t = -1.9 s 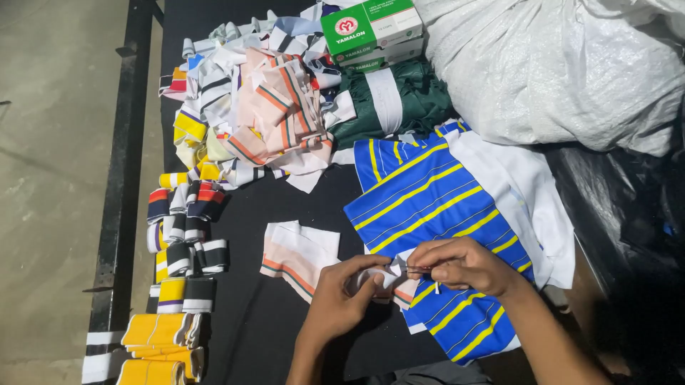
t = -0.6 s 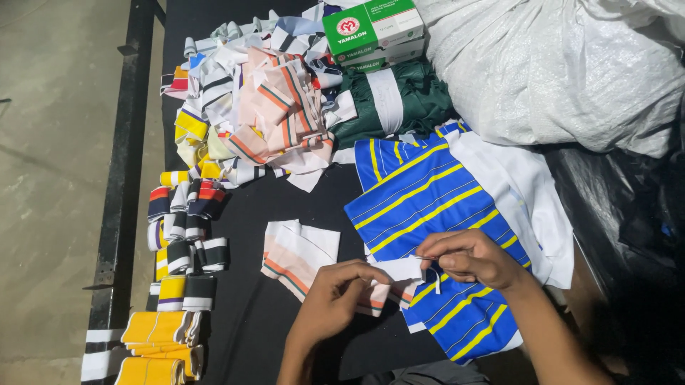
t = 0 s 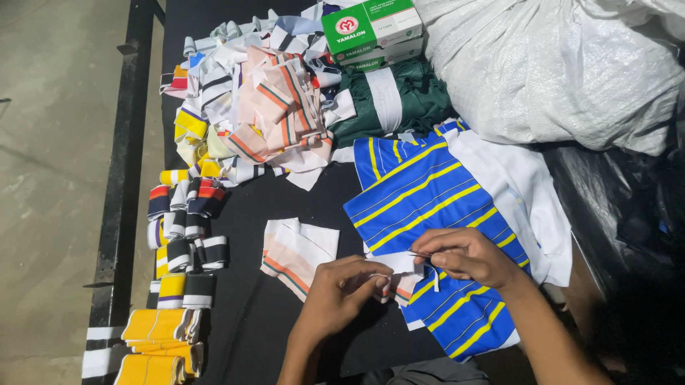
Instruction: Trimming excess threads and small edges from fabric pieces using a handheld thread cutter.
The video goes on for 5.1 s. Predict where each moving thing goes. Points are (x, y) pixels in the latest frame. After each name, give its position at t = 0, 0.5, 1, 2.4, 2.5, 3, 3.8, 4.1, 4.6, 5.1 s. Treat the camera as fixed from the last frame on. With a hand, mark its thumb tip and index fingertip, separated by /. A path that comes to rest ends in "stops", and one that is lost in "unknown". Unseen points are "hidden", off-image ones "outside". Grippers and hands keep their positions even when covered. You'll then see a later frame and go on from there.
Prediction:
red and green thread cutter: (433, 255) (423, 264) (426, 270) (421, 271) stops
left hand: (382, 279)/(390, 273) (383, 274)/(386, 265) (387, 279)/(393, 270) (393, 283)/(397, 269) (395, 283)/(399, 269) (396, 284)/(399, 270) (397, 286)/(402, 266) stops
right hand: (434, 258)/(416, 258) (419, 273)/(408, 261) (416, 278)/(407, 269) (413, 280)/(403, 272) (412, 281)/(399, 272) (411, 280)/(400, 273) (405, 282)/(400, 285) (405, 282)/(404, 288) stops

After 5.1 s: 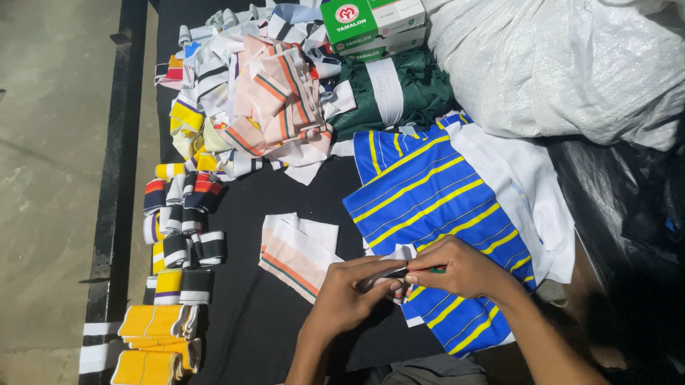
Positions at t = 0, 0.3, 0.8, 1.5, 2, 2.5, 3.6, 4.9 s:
red and green thread cutter: (416, 272) (421, 271) (425, 269) (433, 256) (430, 255) (423, 266) (419, 266) (414, 260)
left hand: (397, 285)/(402, 260) (395, 281)/(399, 260) (384, 284)/(392, 270) (378, 280)/(365, 280) (388, 279)/(389, 277) (386, 276)/(387, 266) (389, 275)/(392, 261) (389, 266)/(389, 250)
right hand: (406, 279)/(407, 284) (425, 280)/(412, 270) (419, 276)/(403, 272) (435, 260)/(415, 258) (427, 260)/(411, 257) (419, 277)/(408, 263) (414, 277)/(405, 260) (408, 269)/(401, 252)

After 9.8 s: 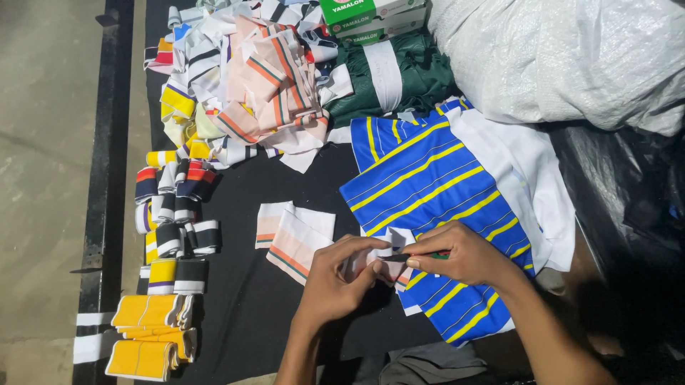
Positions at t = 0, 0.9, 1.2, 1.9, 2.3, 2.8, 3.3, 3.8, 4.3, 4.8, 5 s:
red and green thread cutter: (415, 256) (414, 264) (416, 262) (414, 263) (413, 263) (414, 262) (412, 263) (412, 263) (427, 255) (421, 259) (431, 255)
left hand: (382, 262)/(388, 245) (393, 275)/(399, 255) (390, 273)/(398, 252) (393, 273)/(399, 253) (393, 274)/(400, 252) (393, 275)/(400, 251) (393, 277)/(401, 250) (392, 276)/(401, 250) (383, 266)/(395, 244) (384, 265)/(392, 249) (389, 269)/(388, 256)
right hand: (413, 264)/(403, 252) (407, 274)/(398, 261) (411, 270)/(401, 257) (407, 272)/(400, 265) (404, 271)/(406, 274) (410, 270)/(400, 263) (405, 271)/(398, 270) (405, 271)/(404, 274) (426, 263)/(412, 251) (417, 270)/(403, 263) (431, 261)/(411, 259)

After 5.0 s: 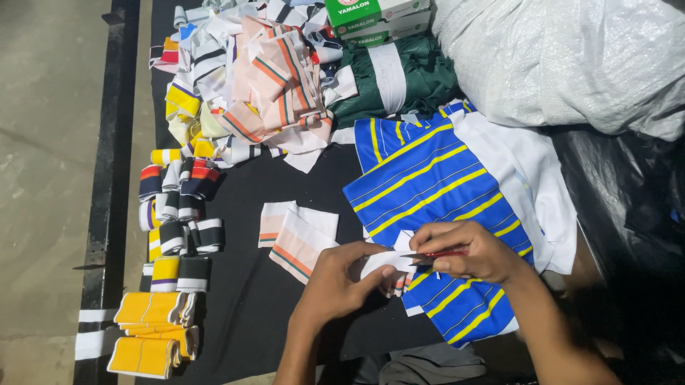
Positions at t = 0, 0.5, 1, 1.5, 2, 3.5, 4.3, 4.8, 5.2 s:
red and green thread cutter: (433, 255) (439, 244) (431, 240) (425, 251) (422, 252) (421, 253) (419, 255) (419, 258) (418, 261)
left hand: (392, 268)/(391, 255) (375, 254)/(373, 250) (390, 264)/(386, 257) (385, 258)/(386, 246) (390, 262)/(391, 249) (392, 262)/(393, 247) (394, 266)/(397, 250) (393, 269)/(399, 253) (397, 274)/(402, 257)
right hand: (434, 261)/(413, 259) (440, 250)/(420, 243) (424, 248)/(412, 238) (419, 263)/(409, 244) (417, 261)/(406, 249) (417, 260)/(409, 248) (416, 263)/(407, 253) (416, 265)/(405, 258) (412, 271)/(401, 256)

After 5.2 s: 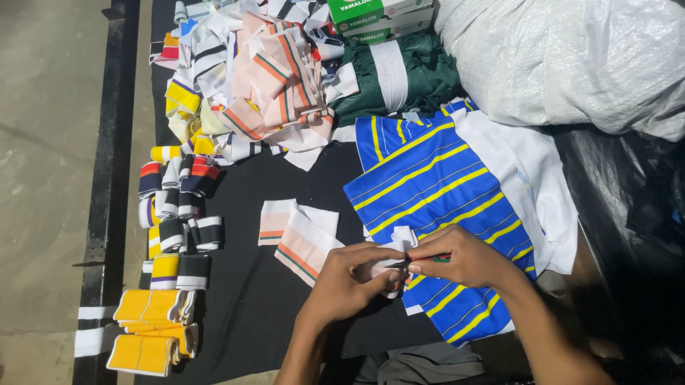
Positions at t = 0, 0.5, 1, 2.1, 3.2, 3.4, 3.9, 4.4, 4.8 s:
red and green thread cutter: (418, 261) (420, 259) (415, 261) (414, 261) (425, 259) (423, 263) (452, 257) (429, 231) (426, 234)
left hand: (397, 273)/(402, 257) (394, 273)/(401, 256) (397, 273)/(403, 253) (397, 273)/(404, 251) (382, 272)/(398, 267) (388, 268)/(397, 260) (378, 261)/(376, 262) (375, 255)/(375, 249) (379, 264)/(378, 261)
right hand: (412, 271)/(401, 256) (415, 268)/(404, 256) (407, 269)/(402, 269) (406, 269)/(407, 274) (423, 264)/(401, 260) (423, 270)/(402, 267) (456, 266)/(430, 259) (428, 235)/(411, 234) (427, 239)/(410, 237)

